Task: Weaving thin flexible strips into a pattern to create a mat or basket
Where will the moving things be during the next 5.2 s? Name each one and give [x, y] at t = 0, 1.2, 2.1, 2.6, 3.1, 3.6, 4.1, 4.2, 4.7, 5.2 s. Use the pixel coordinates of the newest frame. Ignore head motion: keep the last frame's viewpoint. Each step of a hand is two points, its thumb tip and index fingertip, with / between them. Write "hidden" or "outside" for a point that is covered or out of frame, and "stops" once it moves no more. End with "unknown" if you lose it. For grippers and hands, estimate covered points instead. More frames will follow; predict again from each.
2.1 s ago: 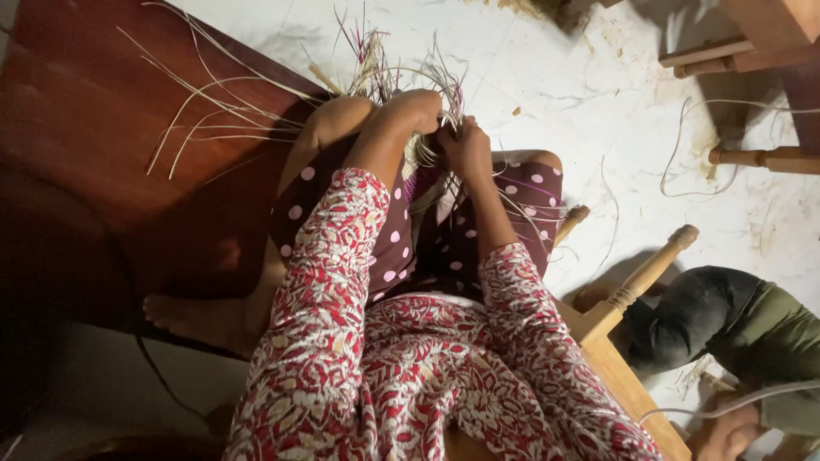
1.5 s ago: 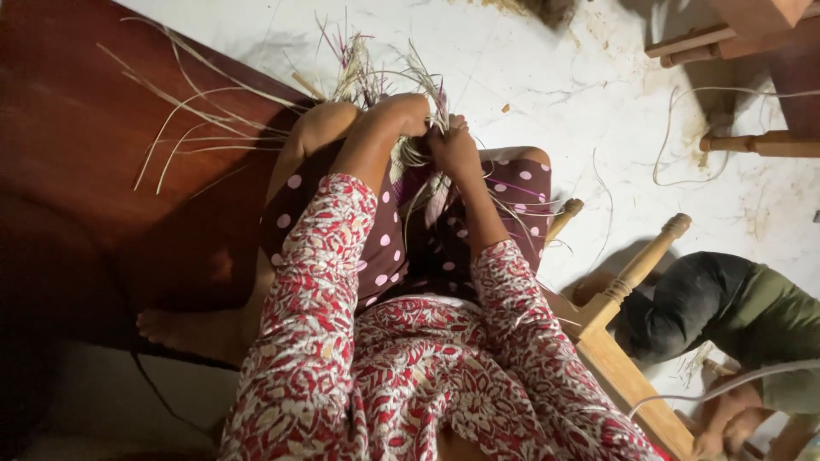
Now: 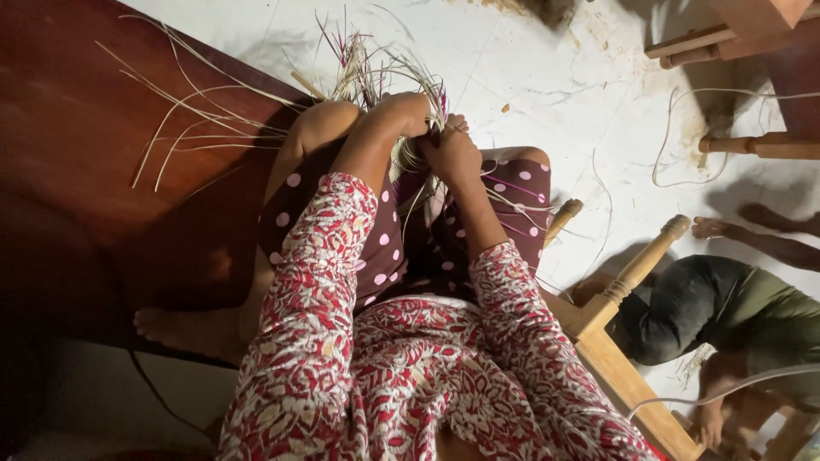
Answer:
right hand: [418, 146]/[437, 146] [426, 141]/[439, 144] [437, 123]/[444, 128] [432, 136]/[446, 160] [446, 134]/[443, 149] [441, 127]/[449, 136] [430, 146]/[444, 162] [441, 147]/[441, 162] [449, 133]/[454, 144] [447, 126]/[451, 125]

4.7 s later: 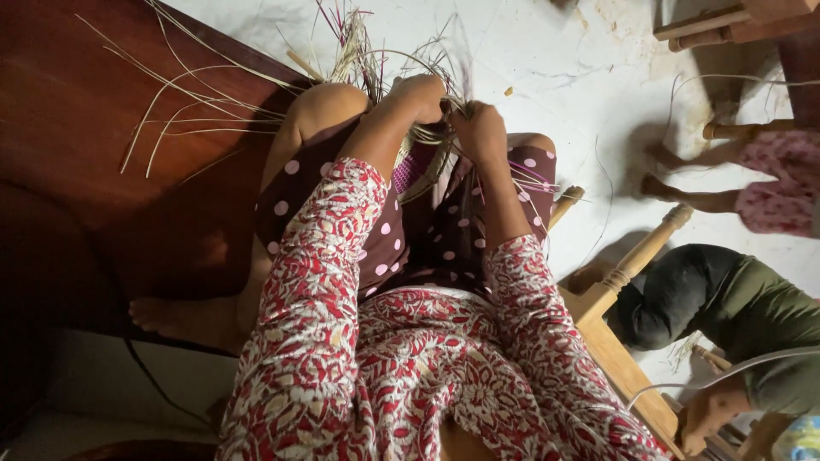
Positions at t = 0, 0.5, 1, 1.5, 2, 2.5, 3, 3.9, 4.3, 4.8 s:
right hand: [456, 117]/[461, 129] [454, 110]/[459, 109] [451, 112]/[457, 119] [440, 122]/[442, 139] [453, 110]/[458, 121] [451, 105]/[462, 111] [450, 127]/[457, 133] [457, 107]/[465, 111] [451, 107]/[456, 109] [470, 106]/[471, 110]

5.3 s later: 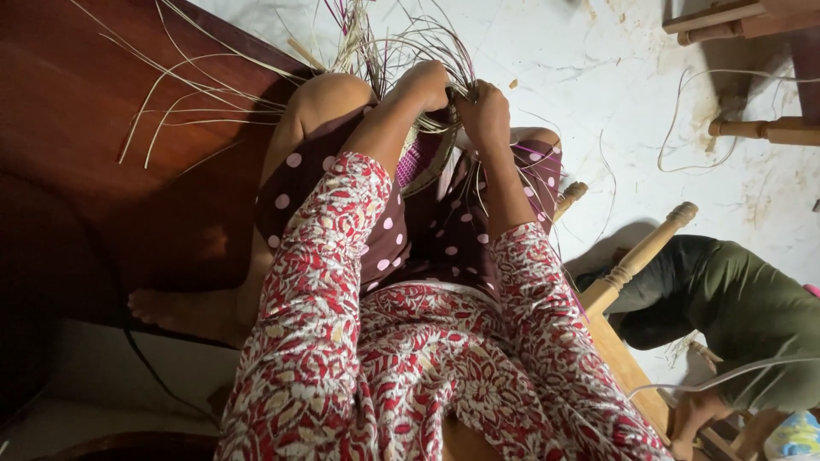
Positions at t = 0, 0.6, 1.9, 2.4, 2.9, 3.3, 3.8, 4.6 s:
left hand: [433, 101]/[437, 103] [435, 99]/[435, 88] [430, 97]/[433, 94] [435, 95]/[436, 86] [439, 100]/[440, 89] [444, 103]/[439, 87] [434, 99]/[439, 100] [439, 109]/[435, 96]
right hand: [463, 102]/[469, 109] [458, 94]/[464, 97] [471, 102]/[470, 109] [458, 94]/[464, 95] [466, 92]/[468, 88] [463, 127]/[461, 136] [454, 124]/[465, 137] [477, 124]/[479, 129]

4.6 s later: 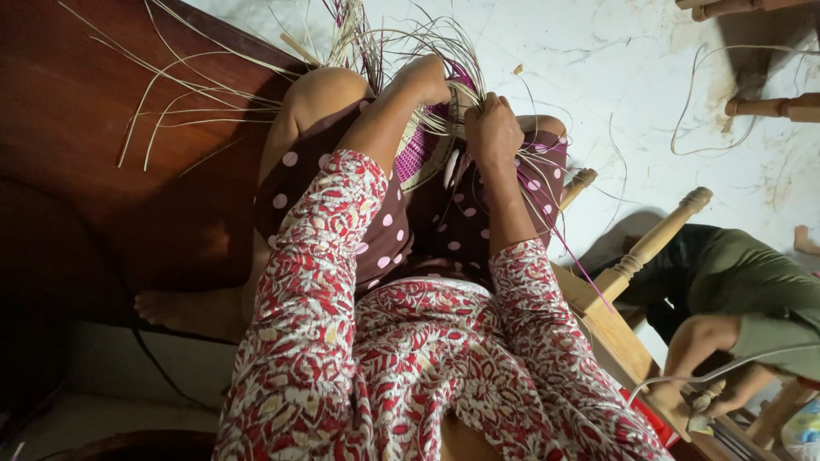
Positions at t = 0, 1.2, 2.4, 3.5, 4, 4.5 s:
left hand: [439, 99]/[436, 85] [444, 97]/[438, 95] [454, 69]/[457, 78] [440, 12]/[440, 26] unknown
right hand: [479, 113]/[481, 118] [461, 116]/[474, 136] [462, 88]/[467, 101] [457, 111]/[473, 134] [508, 220]/[502, 223] [517, 241]/[506, 238]

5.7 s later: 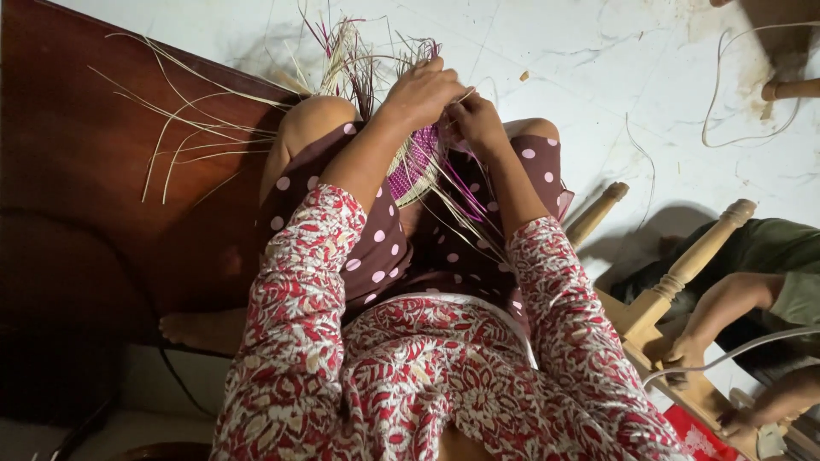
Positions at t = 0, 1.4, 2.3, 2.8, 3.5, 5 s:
left hand: [443, 98]/[458, 98] [425, 26]/[444, 11] [451, 102]/[434, 107] [458, 67]/[459, 72] [435, 96]/[445, 110] [436, 101]/[443, 107]

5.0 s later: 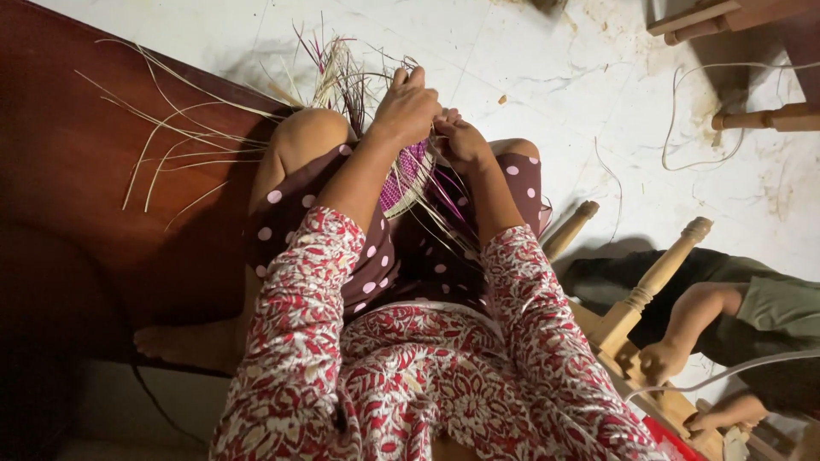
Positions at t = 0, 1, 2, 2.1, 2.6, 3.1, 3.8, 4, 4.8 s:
cream and purple woven straw piece: [406, 159] [400, 156] [405, 166] [406, 166] [399, 158] [392, 143] [402, 164] [403, 147] [402, 146]
left hand: [425, 119]/[431, 126] [435, 111]/[425, 118] [425, 111]/[432, 121] [428, 108]/[429, 119] [437, 103]/[429, 110] [242, 97]/[247, 96] [415, 133]/[408, 137] [384, 127]/[379, 131] [378, 134]/[371, 131]

